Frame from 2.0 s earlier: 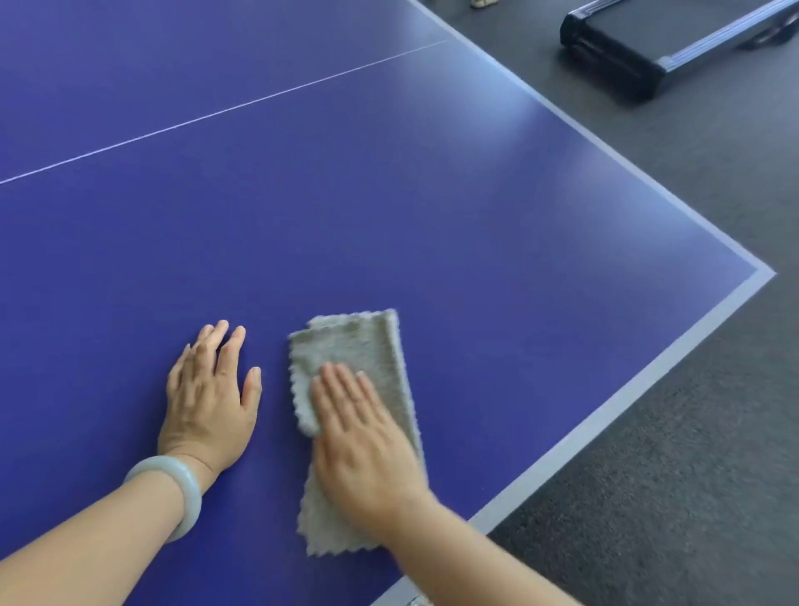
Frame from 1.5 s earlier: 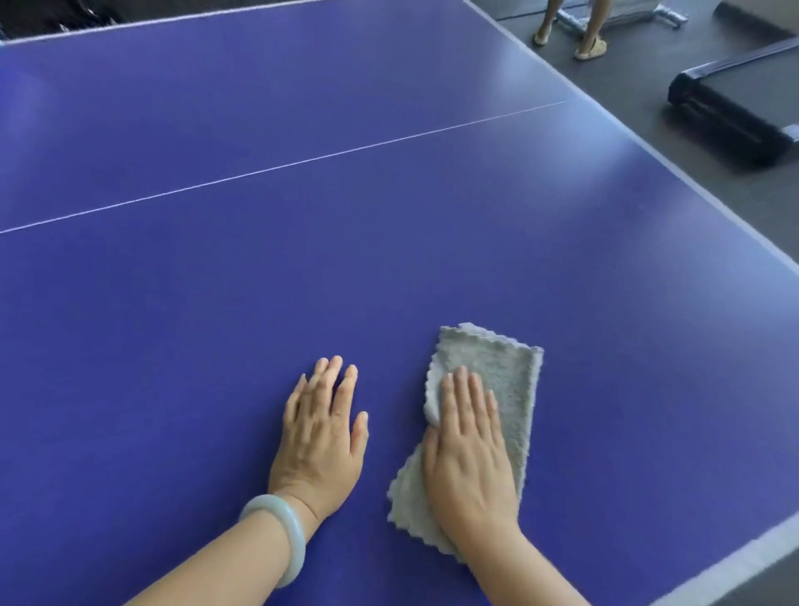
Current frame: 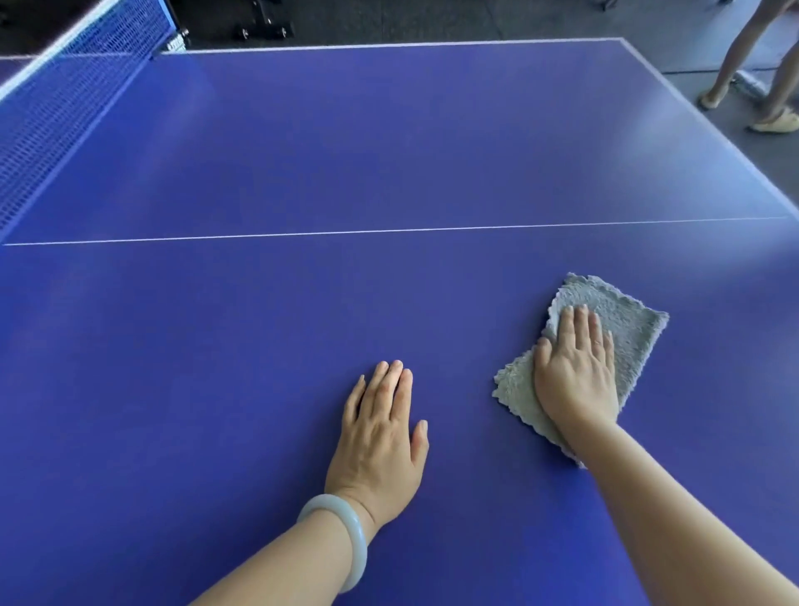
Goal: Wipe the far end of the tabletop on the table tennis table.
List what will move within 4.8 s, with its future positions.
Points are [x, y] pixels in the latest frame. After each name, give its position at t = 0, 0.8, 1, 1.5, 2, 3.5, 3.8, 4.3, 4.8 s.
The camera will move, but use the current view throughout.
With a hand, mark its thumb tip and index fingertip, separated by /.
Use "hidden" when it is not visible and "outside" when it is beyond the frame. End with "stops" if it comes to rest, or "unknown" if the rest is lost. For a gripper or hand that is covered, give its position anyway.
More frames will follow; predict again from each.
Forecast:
gray cleaning cloth: [584, 362] [549, 364] [512, 470] [752, 508] outside outside outside outside outside
left hand: [418, 419]/[400, 379] [419, 418]/[401, 376] [420, 420]/[399, 376] [555, 477]/[546, 425] [606, 494]/[579, 442] outside outside outside outside
right hand: [550, 339]/[576, 307] [519, 344]/[546, 313] [476, 460]/[481, 403] [721, 473]/[725, 429] outside outside outside outside outside

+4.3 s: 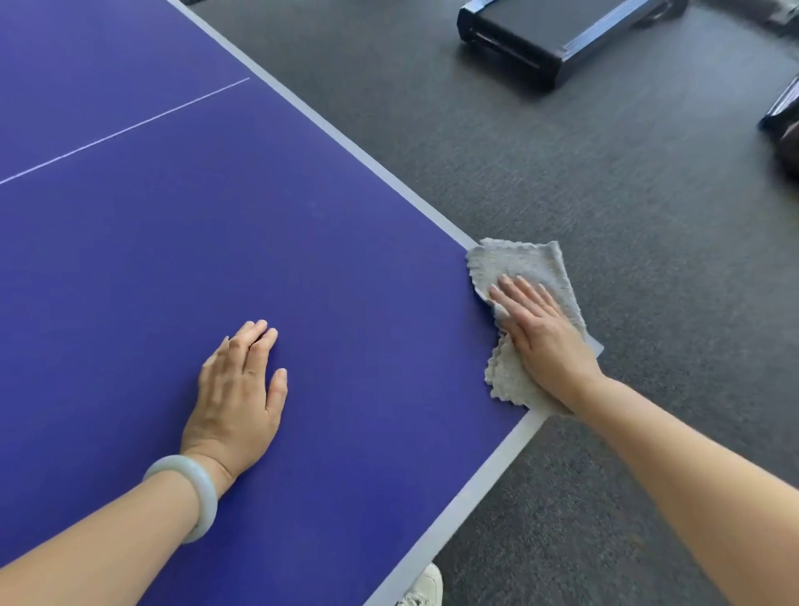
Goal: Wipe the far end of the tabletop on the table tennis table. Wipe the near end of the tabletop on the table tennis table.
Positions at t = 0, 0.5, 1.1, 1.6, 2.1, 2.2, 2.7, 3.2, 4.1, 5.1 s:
gray cleaning cloth: [531, 325] [565, 340] [271, 271] [190, 237] [313, 132] [344, 169] [463, 344] [569, 383] outside outside
left hand: [279, 369]/[267, 336] [278, 369]/[267, 340] [161, 288]/[136, 264] [147, 279]/[136, 264] [154, 287]/[136, 263] [156, 289]/[136, 264] [177, 301]/[158, 279] [366, 426]/[338, 371] outside [787, 355]/[786, 400]
right hand: [505, 315]/[494, 282] [532, 322]/[534, 289] [238, 281]/[229, 240] [155, 245]/[142, 213] [286, 122]/[285, 108] [327, 146]/[325, 128] [442, 341]/[422, 313] [560, 367]/[544, 337] outside [787, 398]/[784, 438]

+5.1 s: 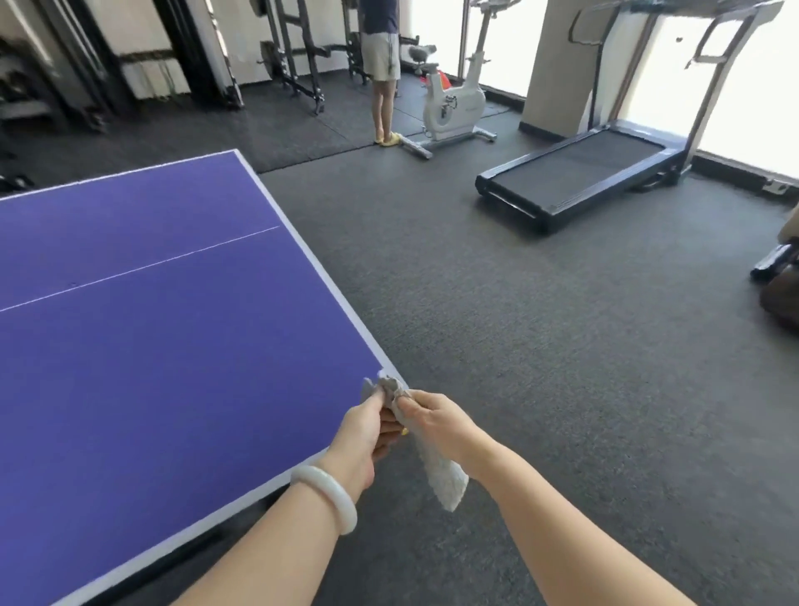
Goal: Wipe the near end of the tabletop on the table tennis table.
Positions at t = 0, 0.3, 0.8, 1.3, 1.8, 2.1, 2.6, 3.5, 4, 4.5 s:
gray cleaning cloth: [422, 437] [221, 488] outside hidden hidden hidden hidden outside outside outside
left hand: [384, 376]/[411, 409] [204, 472]/[226, 471] outside unknown
right hand: [396, 401]/[389, 419] [207, 484]/[200, 505] outside unknown

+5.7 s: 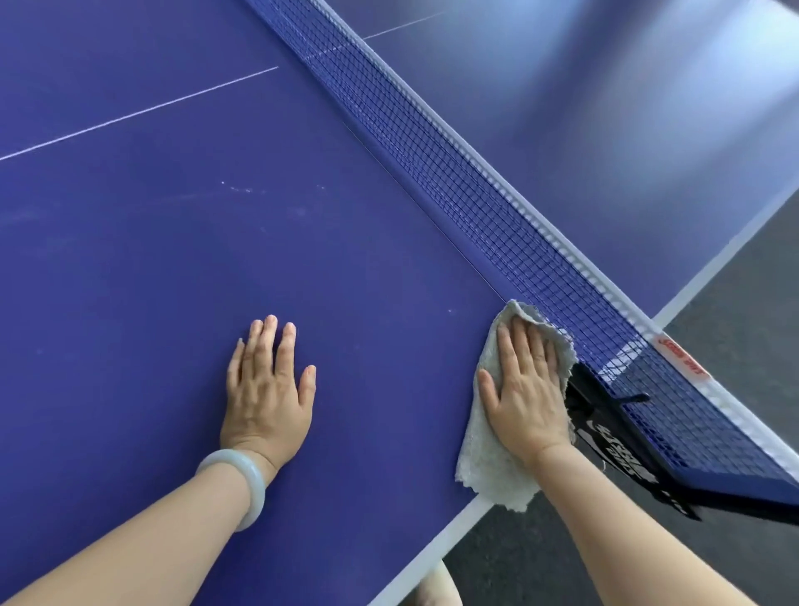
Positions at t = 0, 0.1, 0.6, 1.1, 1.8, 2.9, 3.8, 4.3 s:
gray cleaning cloth: [514, 404] [499, 420] [456, 403] [459, 378] [466, 330] [411, 296] [323, 171] [317, 152]
left hand: [306, 365]/[282, 330] [306, 366]/[282, 331] [306, 366]/[282, 331] [307, 369]/[280, 333] [305, 367]/[280, 333] [224, 277]/[193, 244] [227, 274]/[202, 256] [229, 278]/[201, 258]
right hand: [488, 365]/[515, 322] [461, 380]/[497, 337] [423, 362]/[452, 314] [433, 334]/[449, 290] [442, 290]/[459, 248] [382, 263]/[395, 216] [292, 146]/[290, 110] [276, 133]/[270, 101]

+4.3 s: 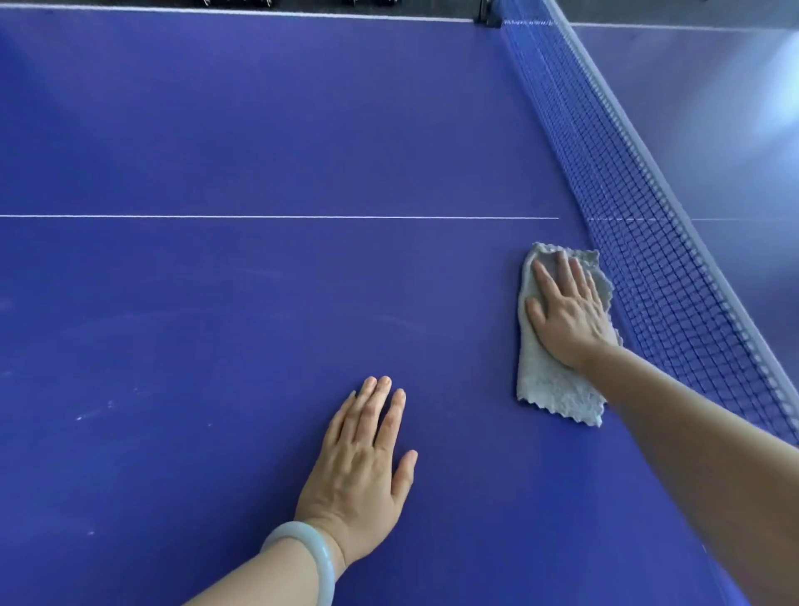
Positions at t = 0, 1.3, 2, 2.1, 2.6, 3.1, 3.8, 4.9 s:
gray cleaning cloth: [566, 334] [644, 448] outside outside outside outside outside outside
left hand: [408, 452]/[391, 400] [412, 448]/[394, 393] [409, 450]/[395, 395] [408, 449]/[396, 394] outside/[393, 560] outside/[388, 561] outside/[388, 568] [261, 523]/[266, 462]
right hand: [532, 295]/[542, 259] [610, 391]/[625, 347] [524, 597]/[545, 527] outside/[606, 592] outside outside outside [453, 558]/[471, 492]

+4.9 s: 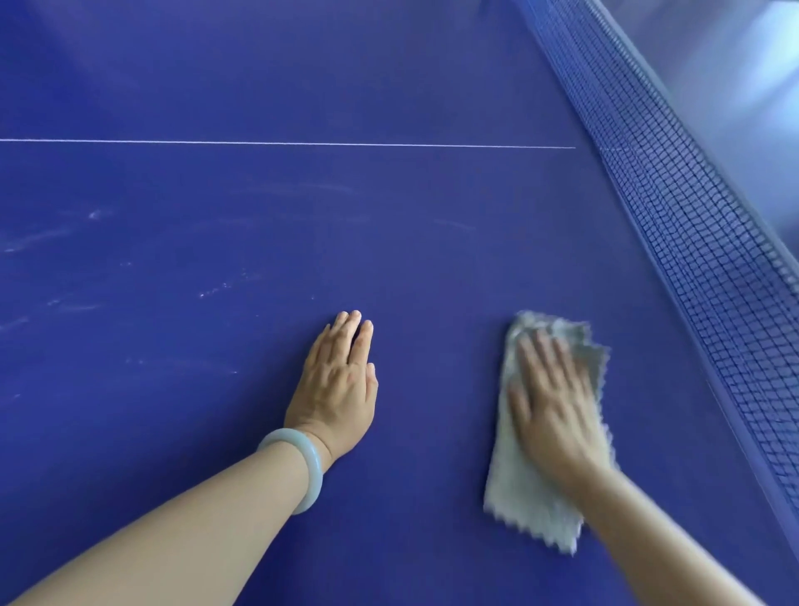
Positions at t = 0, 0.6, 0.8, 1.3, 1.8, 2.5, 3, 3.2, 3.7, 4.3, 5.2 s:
gray cleaning cloth: [549, 431] [540, 325] [484, 367] [577, 312] [547, 199] [484, 220] [533, 278] [512, 393] [538, 428] [619, 570] outside
left hand: [366, 364]/[362, 323] [366, 360]/[361, 325] [367, 366]/[363, 323] [418, 281]/[403, 247] [418, 282]/[403, 260] [419, 281]/[399, 255] [412, 283]/[398, 251] [410, 281]/[400, 248] [419, 385]/[406, 338] [416, 389]/[407, 341] [231, 588]/[222, 519]
right hand: [521, 376]/[529, 334] [521, 280]/[543, 252] [442, 334]/[436, 291] [545, 272]/[554, 236] [526, 171]/[539, 146] [456, 186]/[461, 160] [508, 240]/[526, 213] [458, 369]/[451, 322] [491, 391]/[494, 340] [563, 510]/[567, 448] [536, 550]/[573, 496]

